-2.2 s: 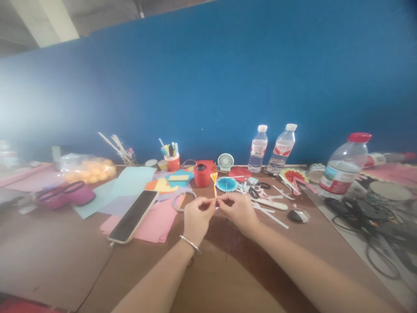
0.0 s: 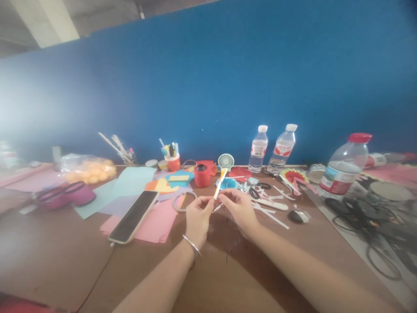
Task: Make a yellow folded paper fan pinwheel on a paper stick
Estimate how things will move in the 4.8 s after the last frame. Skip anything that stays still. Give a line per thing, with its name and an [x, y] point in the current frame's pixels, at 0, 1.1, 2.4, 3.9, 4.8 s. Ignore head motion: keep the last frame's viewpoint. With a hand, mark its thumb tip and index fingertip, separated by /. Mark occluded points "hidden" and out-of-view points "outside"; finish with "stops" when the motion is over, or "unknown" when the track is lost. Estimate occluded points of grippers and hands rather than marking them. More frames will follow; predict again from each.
left hand: [214, 201]/[216, 201] [216, 209]/[220, 220] [213, 206]/[209, 217] [214, 207]/[215, 215] [214, 207]/[215, 215]
right hand: [222, 196]/[219, 196] [217, 201]/[221, 205] [220, 205]/[216, 207] stops

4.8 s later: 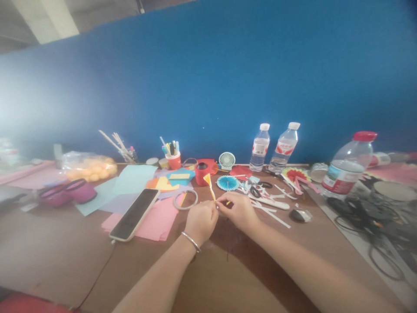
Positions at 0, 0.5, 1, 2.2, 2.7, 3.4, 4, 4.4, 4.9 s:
yellow accordion-folded paper: [214, 198] [215, 199] [222, 197] [217, 190] [225, 190] [223, 213] [215, 196] stops
left hand: [214, 205]/[216, 213] [215, 206]/[217, 214] [214, 210]/[210, 216] [212, 205]/[207, 216] [213, 205]/[208, 218] [223, 211]/[224, 207] [211, 196]/[210, 191] [209, 194]/[208, 190] [209, 194]/[208, 187]
right hand: [220, 204]/[217, 206] [222, 204]/[219, 205] [237, 188]/[237, 189] [227, 188]/[222, 187] [233, 185]/[232, 186] [229, 203]/[223, 204] [221, 198]/[220, 194] [220, 200]/[219, 195] [219, 202]/[215, 195]

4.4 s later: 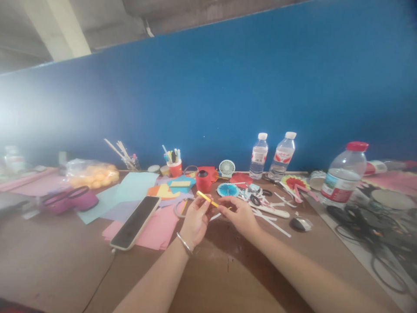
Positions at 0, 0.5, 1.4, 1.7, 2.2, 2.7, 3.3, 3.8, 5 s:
right hand: [221, 208]/[219, 203] [220, 210]/[215, 203] [220, 212]/[214, 205] [220, 212]/[213, 206] [219, 212]/[212, 207] [220, 215]/[214, 209] [222, 211]/[219, 206] [223, 209]/[220, 200] [223, 210]/[216, 204]

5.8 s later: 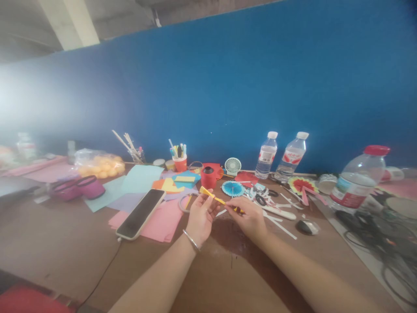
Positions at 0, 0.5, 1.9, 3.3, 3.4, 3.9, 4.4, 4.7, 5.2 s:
left hand: [212, 198]/[210, 191] [211, 197]/[209, 190] [217, 199]/[217, 193] [219, 200]/[219, 197] [220, 201]/[219, 197] [216, 200]/[215, 197] [221, 201]/[219, 198] [222, 203]/[222, 199] [218, 198]/[220, 196]
right hand: [230, 207]/[226, 207] [231, 206]/[227, 203] [229, 206]/[221, 200] [228, 210]/[221, 204] [228, 210]/[221, 204] [229, 212]/[222, 202] [231, 207]/[226, 197] [231, 206]/[222, 198] [229, 205]/[222, 198]

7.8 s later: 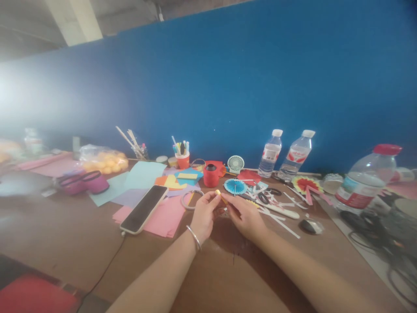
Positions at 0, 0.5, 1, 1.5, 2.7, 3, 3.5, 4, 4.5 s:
yellow accordion-folded paper: [222, 197] [222, 197] [222, 198] [222, 199] [221, 199] [223, 200] [220, 199] [226, 199] [232, 193]
left hand: [220, 197]/[221, 196] [219, 196]/[223, 196] [219, 195]/[223, 196] [219, 195]/[222, 197] [216, 193]/[218, 198] [217, 194]/[221, 198] [210, 192]/[211, 194] [214, 193]/[216, 195] [224, 200]/[223, 194]
right hand: [230, 207]/[221, 196] [232, 207]/[222, 195] [232, 208]/[221, 196] [231, 208]/[221, 195] [230, 209]/[224, 203] [230, 208]/[224, 198] [227, 212]/[228, 190] [230, 202]/[229, 201] [236, 195]/[235, 194]

